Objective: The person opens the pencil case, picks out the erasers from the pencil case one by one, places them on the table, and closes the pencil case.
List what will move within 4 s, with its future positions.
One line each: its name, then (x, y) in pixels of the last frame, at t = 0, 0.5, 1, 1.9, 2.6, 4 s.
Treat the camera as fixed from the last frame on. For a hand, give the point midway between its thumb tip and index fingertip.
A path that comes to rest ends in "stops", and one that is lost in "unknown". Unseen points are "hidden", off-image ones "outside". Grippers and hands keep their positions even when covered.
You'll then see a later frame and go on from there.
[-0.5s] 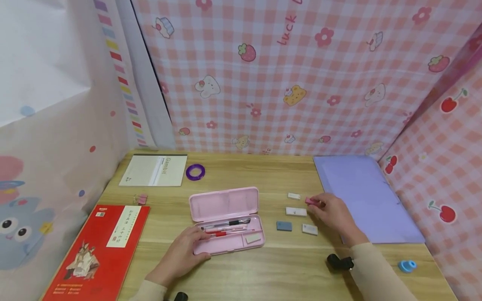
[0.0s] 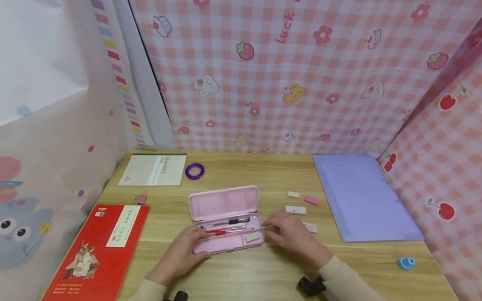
pale greenish-white eraser: (252, 237) (251, 237) (252, 237) (253, 238) (318, 214) hidden
right hand: (262, 226) (252, 234) (251, 235) (254, 230) (315, 209) (296, 200)

